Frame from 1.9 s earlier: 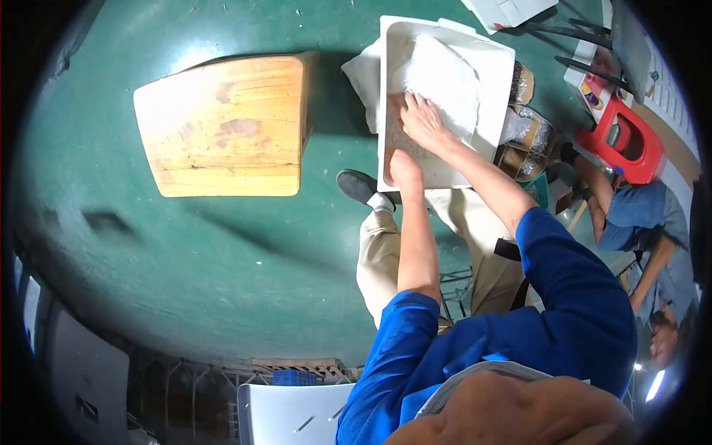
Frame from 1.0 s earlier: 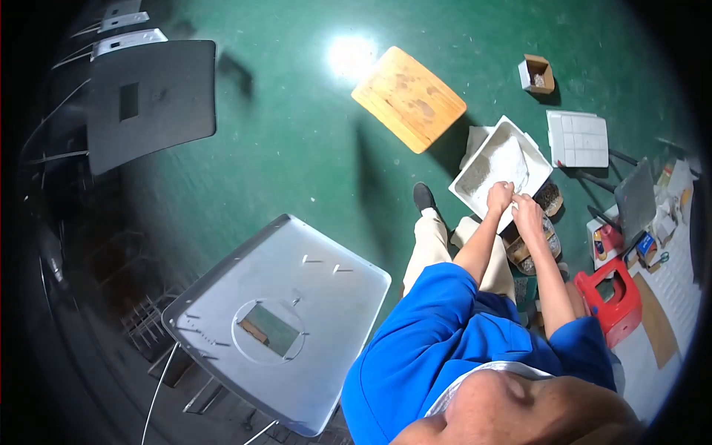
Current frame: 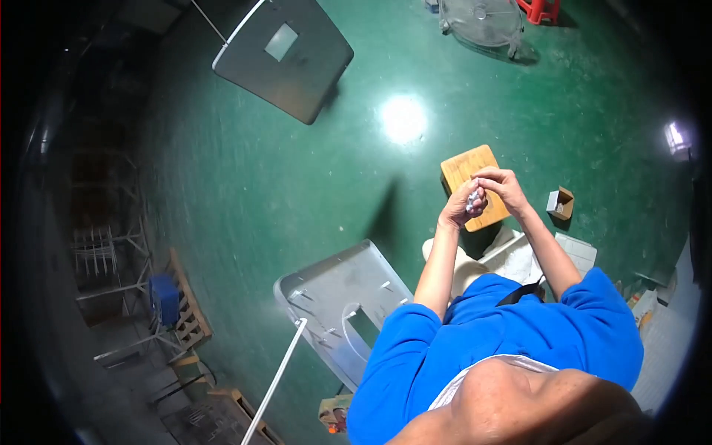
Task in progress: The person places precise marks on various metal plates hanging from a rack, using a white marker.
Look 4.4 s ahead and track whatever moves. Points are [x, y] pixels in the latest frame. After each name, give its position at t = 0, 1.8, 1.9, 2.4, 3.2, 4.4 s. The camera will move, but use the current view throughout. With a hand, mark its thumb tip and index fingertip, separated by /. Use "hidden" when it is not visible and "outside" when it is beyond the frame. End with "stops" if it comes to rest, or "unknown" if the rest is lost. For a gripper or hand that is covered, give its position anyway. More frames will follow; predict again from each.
handful of small white caps: [475, 201] outside outside outside outside outside
left hand: [475, 178]/[480, 194] outside outside outside outside outside
right hand: [483, 181]/[476, 177] outside outside outside outside outside

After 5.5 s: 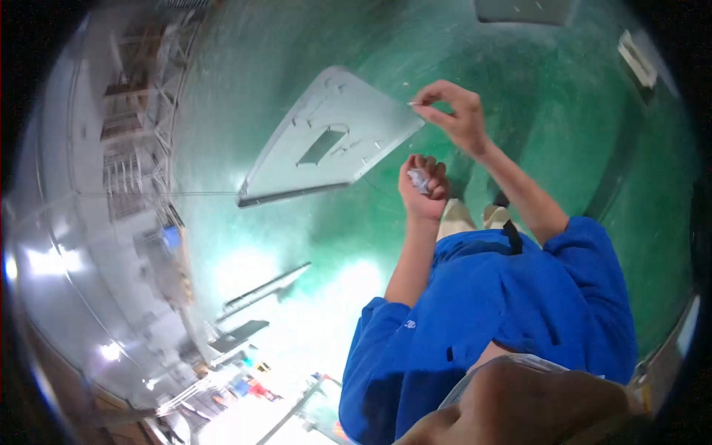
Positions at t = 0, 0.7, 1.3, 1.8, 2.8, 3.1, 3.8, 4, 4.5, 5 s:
handful of small white caps: [419, 180] [357, 191] [344, 171] [345, 158] [337, 151] [334, 159] [340, 165] [341, 169] [343, 167] [344, 162]
gray metal plate with square cutout: [325, 145] [325, 145] [313, 144] [326, 152] [305, 156] [305, 156] [305, 156] [305, 156] [305, 156] [325, 157]
left hand: [409, 155]/[415, 168] [347, 170]/[355, 179] [336, 151]/[342, 160] [330, 145]/[340, 149] [322, 138]/[329, 135] [321, 145]/[328, 146] [327, 152]/[334, 152] [326, 156]/[334, 156] [328, 157]/[334, 154] [334, 152]/[336, 149]
right hand: [424, 106]/[425, 102] [344, 85]/[345, 78] [329, 70]/[328, 64] [310, 60]/[308, 54] [323, 121]/[316, 116] [326, 77]/[319, 71] [323, 81]/[324, 76] [329, 113]/[327, 106] [321, 148]/[314, 142] [315, 118]/[308, 112]

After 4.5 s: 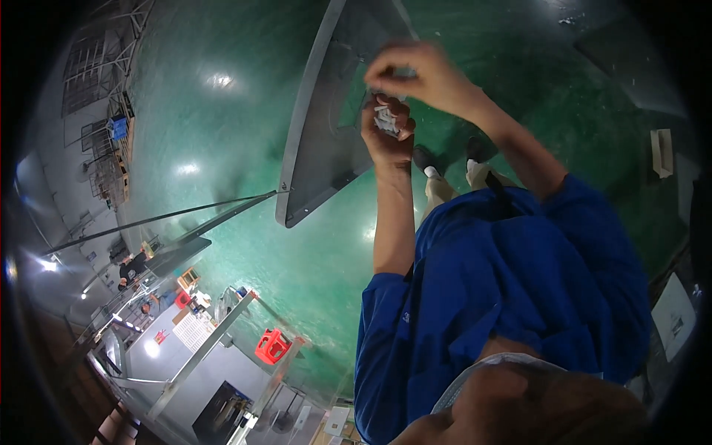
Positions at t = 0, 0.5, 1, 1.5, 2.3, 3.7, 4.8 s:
handful of small white caps: [386, 118] [391, 114] [399, 107] [384, 110] [398, 128] [380, 132] [417, 141]
gray metal plate with square cutout: [347, 102] [382, 105] [390, 94] [372, 99] [366, 95] stops
left hand: [370, 97]/[382, 98] [382, 95]/[388, 94] [389, 87]/[398, 84] [376, 91]/[384, 88] [379, 104]/[397, 104] [367, 105]/[382, 113] [401, 111]/[421, 118]
right hand: [382, 91]/[375, 78] [409, 54]/[408, 43] [430, 48]/[429, 35] [402, 48]/[410, 34] [398, 111]/[397, 106] [392, 48]/[402, 41] [422, 126]/[424, 121]

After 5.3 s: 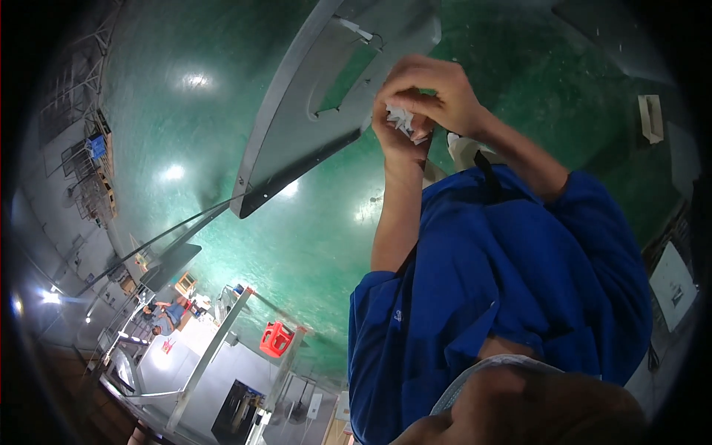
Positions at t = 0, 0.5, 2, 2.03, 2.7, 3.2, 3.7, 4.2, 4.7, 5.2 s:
handful of small white caps: [402, 121] [362, 123] [321, 138] [322, 139] [381, 142] [357, 151] [321, 151] [319, 163] [338, 171] [341, 174]
gray metal plate with square cutout: [344, 80] [344, 80] [344, 80] [344, 80] [344, 80] [345, 73] [318, 83] [315, 78] [339, 79] [342, 80]
left hand: [378, 89]/[400, 90] [350, 98]/[362, 104] [315, 117]/[320, 124] [317, 117]/[322, 123] [373, 119]/[380, 126] [349, 130]/[357, 138] [311, 133]/[319, 138] [311, 143]/[319, 152] [334, 150]/[339, 162] [337, 153]/[344, 164]
right hand: [396, 100]/[390, 95] [384, 43]/[387, 34] [354, 167]/[342, 161] [358, 167]/[346, 162] [422, 54]/[424, 50] [382, 58]/[385, 54] [352, 49]/[355, 48] [347, 41]/[350, 40] [375, 47]/[379, 47] [381, 46]/[386, 48]

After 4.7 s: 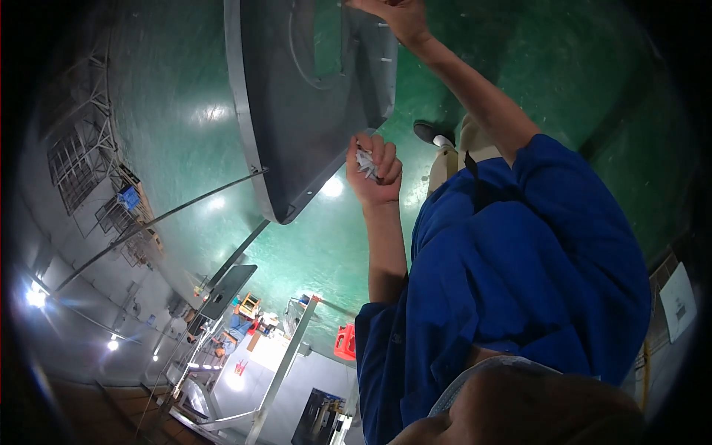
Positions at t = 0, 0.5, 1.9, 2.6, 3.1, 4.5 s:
handful of small white caps: [366, 164] [371, 166] [392, 164] [302, 157] [332, 161] [332, 165]
gray metal plate with square cutout: [325, 44] [331, 45] [348, 37] [330, 46] [290, 71] [345, 56]
left hand: [353, 138]/[364, 151] [357, 140]/[370, 153] [377, 133]/[397, 147] [286, 141]/[297, 143] [316, 143]/[327, 142] [319, 150]/[330, 146]
right hand: outside outside [384, 87]/[383, 80] [339, 58]/[343, 50] [341, 128]/[337, 116] [389, 60]/[383, 51]

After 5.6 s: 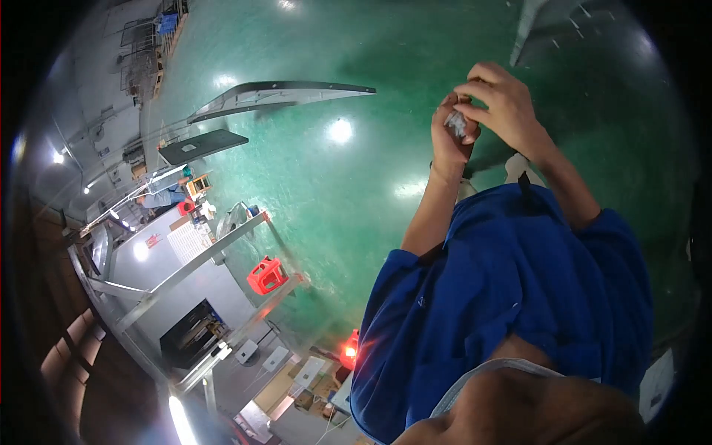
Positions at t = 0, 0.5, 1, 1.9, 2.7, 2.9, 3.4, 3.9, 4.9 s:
handful of small white caps: [456, 123] [339, 161] [293, 131] [262, 98] [266, 102] [275, 103] [272, 101] [268, 102] [262, 104]
gray metal plate with square cutout: [278, 97] [278, 97] [278, 97] [294, 71] [279, 80] [272, 85] [273, 80] [270, 81] [264, 83]
left hand: [448, 96]/[461, 99] [331, 143]/[339, 141] [289, 115]/[300, 105] [263, 83]/[274, 73] [264, 86]/[279, 75] [271, 90]/[286, 80] [269, 86]/[280, 72] unknown
right hand: [466, 103]/[466, 95] [332, 149]/[333, 146] [300, 107]/[292, 103] [285, 51]/[284, 47] [271, 62]/[272, 58] [262, 107]/[259, 100] [276, 81]/[275, 75] [275, 48]/[276, 45] [270, 35]/[279, 35]

